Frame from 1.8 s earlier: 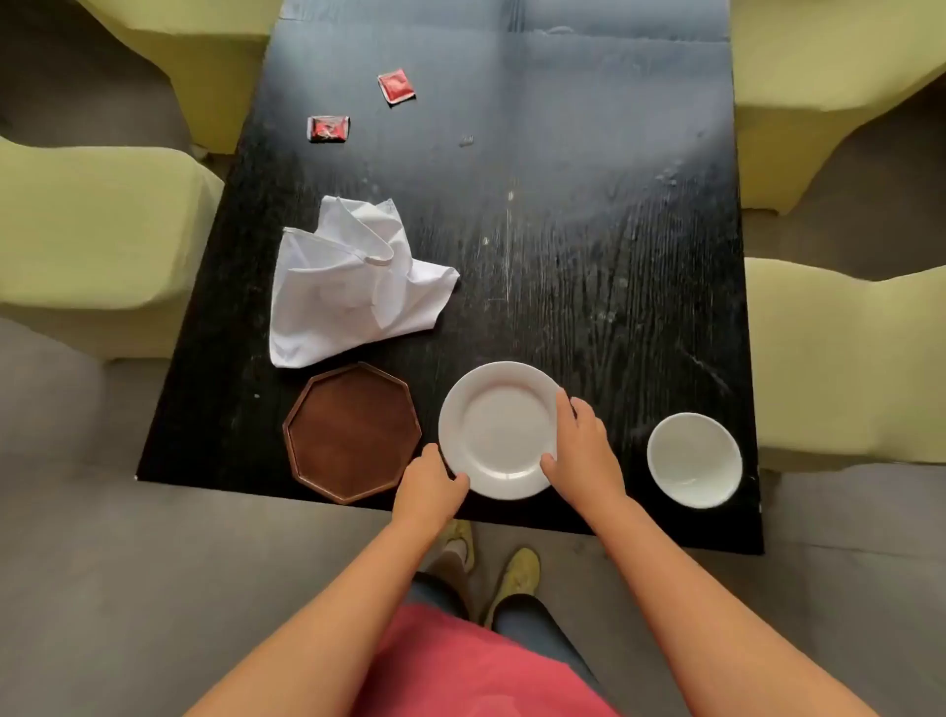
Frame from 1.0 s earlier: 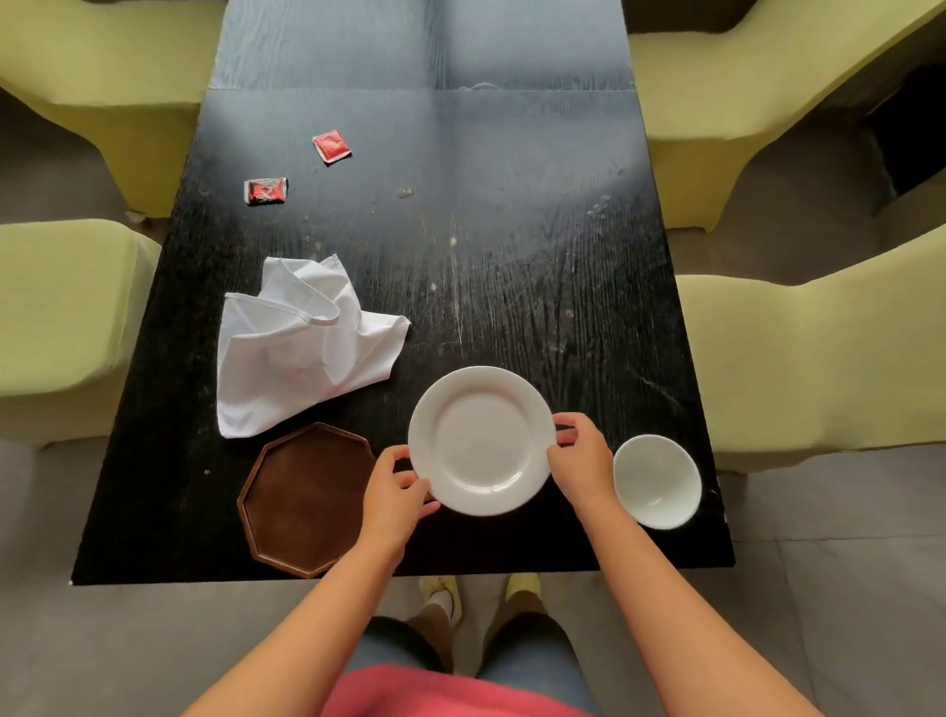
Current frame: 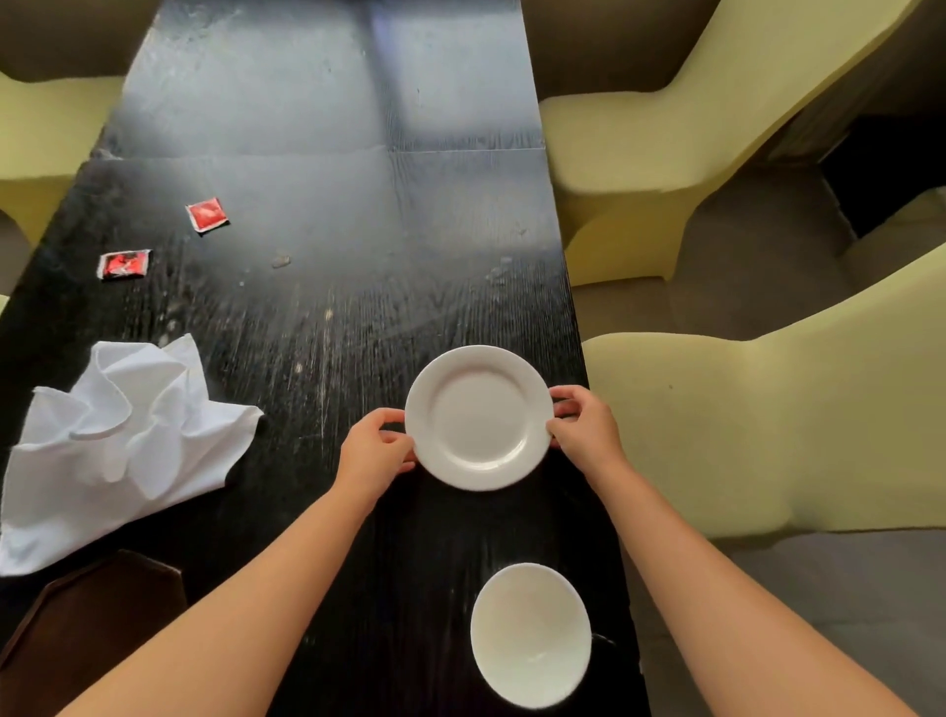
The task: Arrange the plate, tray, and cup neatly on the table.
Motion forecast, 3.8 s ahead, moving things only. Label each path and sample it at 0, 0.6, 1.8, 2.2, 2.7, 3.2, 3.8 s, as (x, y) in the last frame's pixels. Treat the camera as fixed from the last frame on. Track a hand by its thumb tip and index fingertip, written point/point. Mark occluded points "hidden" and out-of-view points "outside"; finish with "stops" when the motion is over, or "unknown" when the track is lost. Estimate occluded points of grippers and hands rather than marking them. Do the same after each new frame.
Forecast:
brown octagonal tray: (92, 645) (92, 645) (92, 645) (81, 666) (85, 655) (155, 506) (440, 274)
left hand: (410, 442)/(413, 420) (412, 447)/(416, 423) outside (38, 700)/outside outside (61, 546)/(83, 512) (366, 298)/(359, 282)
right hand: (552, 426)/(541, 399) (552, 424)/(543, 398) (110, 625)/(117, 590) (142, 615)/(157, 549) (186, 603)/(184, 559) (269, 484)/(275, 425) (516, 268)/(513, 238)

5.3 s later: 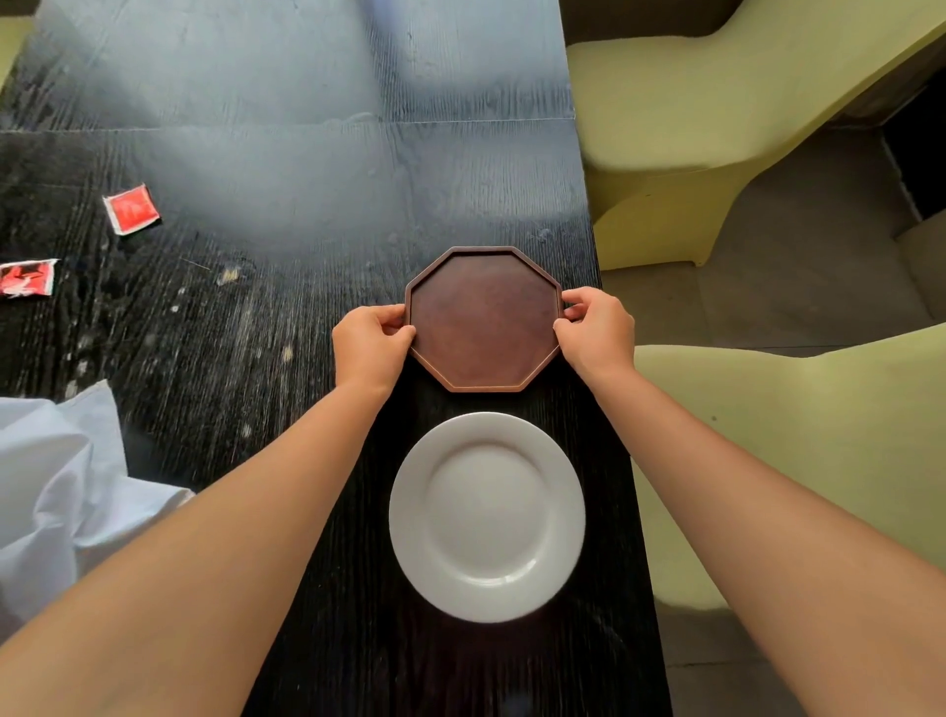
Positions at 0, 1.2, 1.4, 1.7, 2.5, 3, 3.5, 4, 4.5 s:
black and white cup: outside outside outside outside (466, 648) (486, 517) (489, 510) (489, 513) (485, 522)
left hand: (407, 327)/(406, 308) outside outside outside (421, 697)/(429, 615) (429, 550)/(430, 468) (435, 535)/(435, 462) (440, 538)/(429, 464) (399, 546)/(397, 510)
right hand: (566, 320)/(557, 298) outside outside outside (498, 701)/(543, 668) (529, 546)/(547, 475) (532, 536)/(548, 471) (531, 535)/(548, 473) (516, 523)/(524, 476)

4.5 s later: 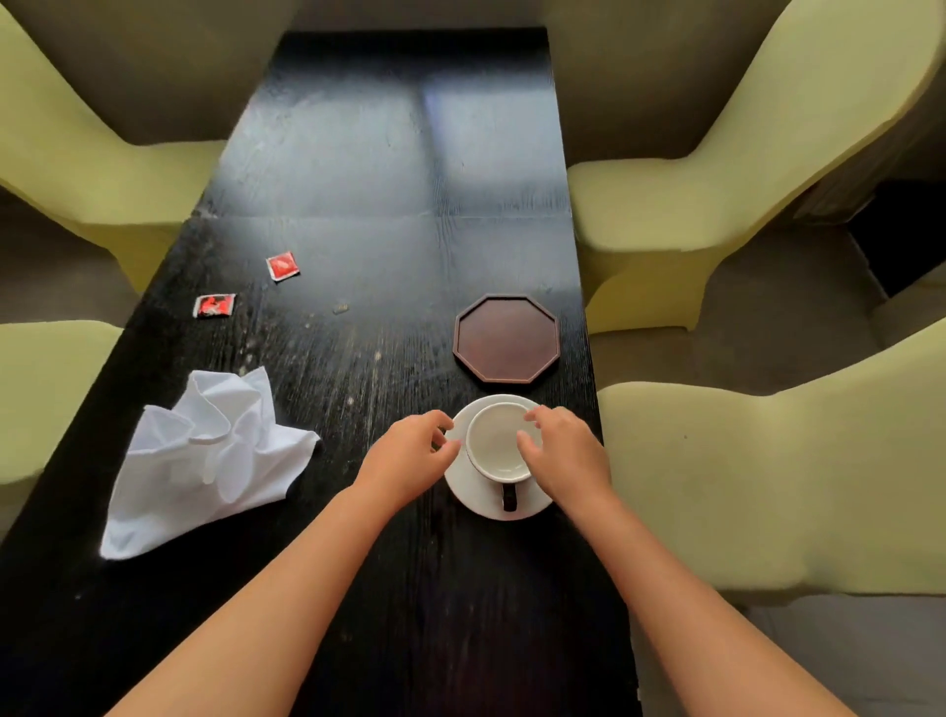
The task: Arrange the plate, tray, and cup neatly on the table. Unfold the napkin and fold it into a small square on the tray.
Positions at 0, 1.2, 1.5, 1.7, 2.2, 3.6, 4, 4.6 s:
white cloth napkin: (204, 455) (204, 455) (203, 460) (216, 454) (194, 461) (163, 438) (107, 228) (202, 392)
left hand: (457, 435)/(454, 424) (26, 480)/(47, 452) (83, 461)/(106, 425) (155, 456)/(181, 412) (147, 420)/(159, 426) outside outside outside
right hand: (522, 427)/(527, 410) (138, 448)/(152, 407) (169, 451)/(187, 426) (200, 444)/(204, 429) (168, 398)/(157, 375) (173, 336)/(186, 341) outside (321, 463)/(303, 465)

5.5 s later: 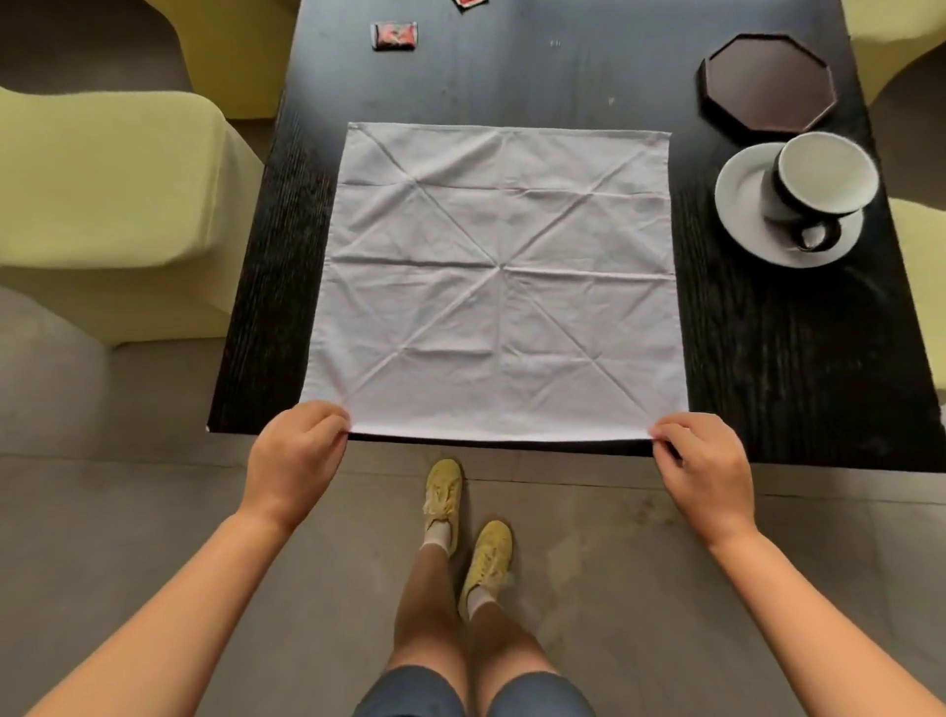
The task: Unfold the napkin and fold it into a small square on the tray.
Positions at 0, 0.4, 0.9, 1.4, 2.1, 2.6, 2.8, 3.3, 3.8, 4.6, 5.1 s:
white cloth napkin: (500, 269) (500, 271) (500, 271) (500, 271) (500, 271) (500, 271) (500, 271) (500, 271) (500, 271) (501, 270) (496, 235)
left hand: (338, 427)/(342, 431) (432, 401)/(420, 343) (466, 374)/(453, 321) (443, 320)/(432, 273) (384, 233)/(351, 197) (494, 198)/(492, 155) (463, 180)/(449, 137) (429, 183)/(406, 134) (423, 418)/(427, 368) (320, 413)/(341, 400) (311, 204)/(312, 198)
right hand: (667, 441)/(659, 436) (560, 412)/(562, 365) (538, 385)/(559, 333) (543, 333)/(569, 284) (625, 237)/(671, 209) (521, 189)/(530, 147) (557, 165)/(580, 121) (597, 171)/(629, 130) (586, 401)/(592, 354) (697, 411)/(677, 405) (699, 239)/(694, 241)

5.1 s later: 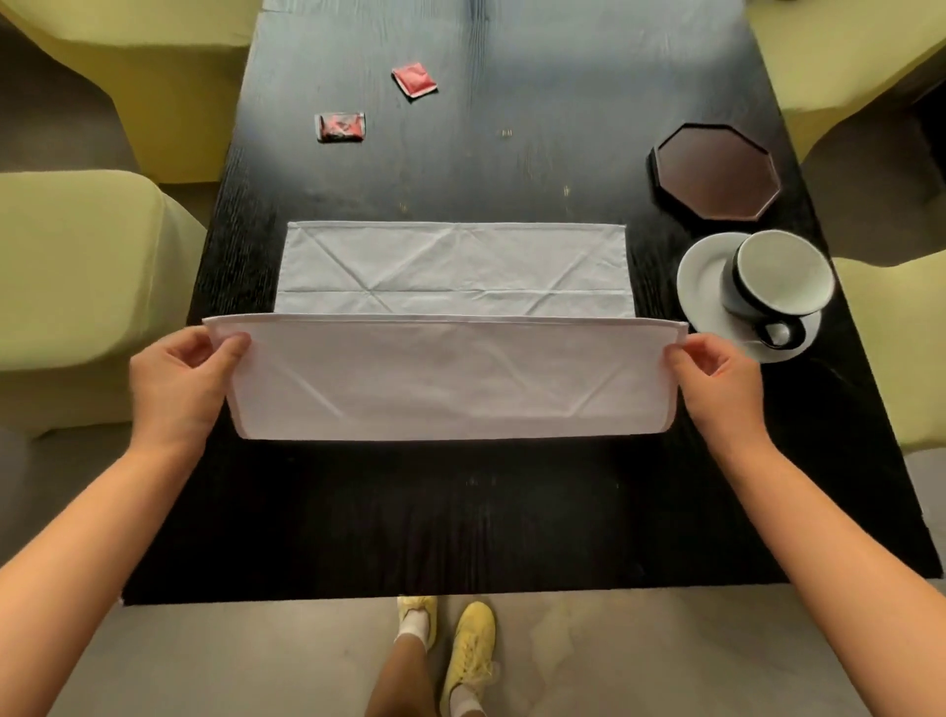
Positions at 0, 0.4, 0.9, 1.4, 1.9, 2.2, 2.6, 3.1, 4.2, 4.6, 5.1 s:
white cloth napkin: (455, 347) (456, 310) (456, 308) (458, 295) (461, 295) (465, 309) (472, 402) (476, 423) stops
left hand: (243, 332)/(244, 325) (280, 224)/(273, 220) (284, 220)/(280, 227) (296, 238)/(266, 210) (259, 363)/(260, 355) (271, 379)/(269, 387) (264, 497)/(257, 502) (417, 478)/(397, 418) (486, 394)/(488, 344) (352, 389)/(332, 340) (349, 386)/(330, 339)
right hand: (667, 347)/(663, 352) (634, 252)/(631, 251) (622, 240)/(616, 245) (613, 264)/(633, 252) (639, 353)/(636, 356) (649, 368)/(643, 376) (677, 476)/(669, 485) (508, 485)/(529, 421) (495, 387)/(497, 337) (613, 369)/(638, 323) (681, 496)/(727, 457)

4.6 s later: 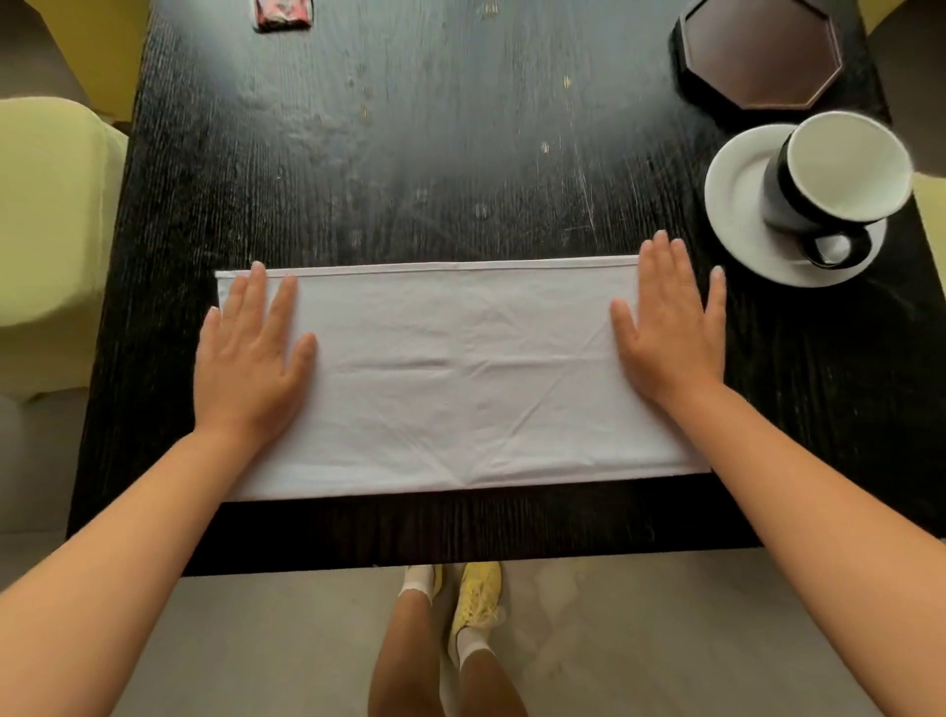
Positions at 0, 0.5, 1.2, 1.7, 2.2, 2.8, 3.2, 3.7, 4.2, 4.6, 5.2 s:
white cloth napkin: (458, 371) (458, 371) (459, 370) (426, 370) (353, 355) (339, 365) (339, 367) (330, 371) stops
left hand: (309, 336)/(285, 279) (305, 333)/(282, 278) (309, 335)/(284, 280) (510, 218)/(504, 268) (305, 232)/(301, 232) (239, 265)/(240, 264) (228, 264)/(228, 267) (196, 260)/(197, 235) (327, 427)/(315, 354) (347, 446)/(318, 352) (323, 438)/(312, 362)
right hand: (623, 302)/(654, 245) (702, 450)/(759, 403) (684, 418)/(678, 403) (460, 368)/(452, 339) (273, 421)/(265, 398) (218, 469)/(205, 469) (217, 490)/(200, 491) (188, 503)/(202, 498) (358, 398)/(386, 340) (395, 329)/(414, 262) (440, 472)/(445, 407)

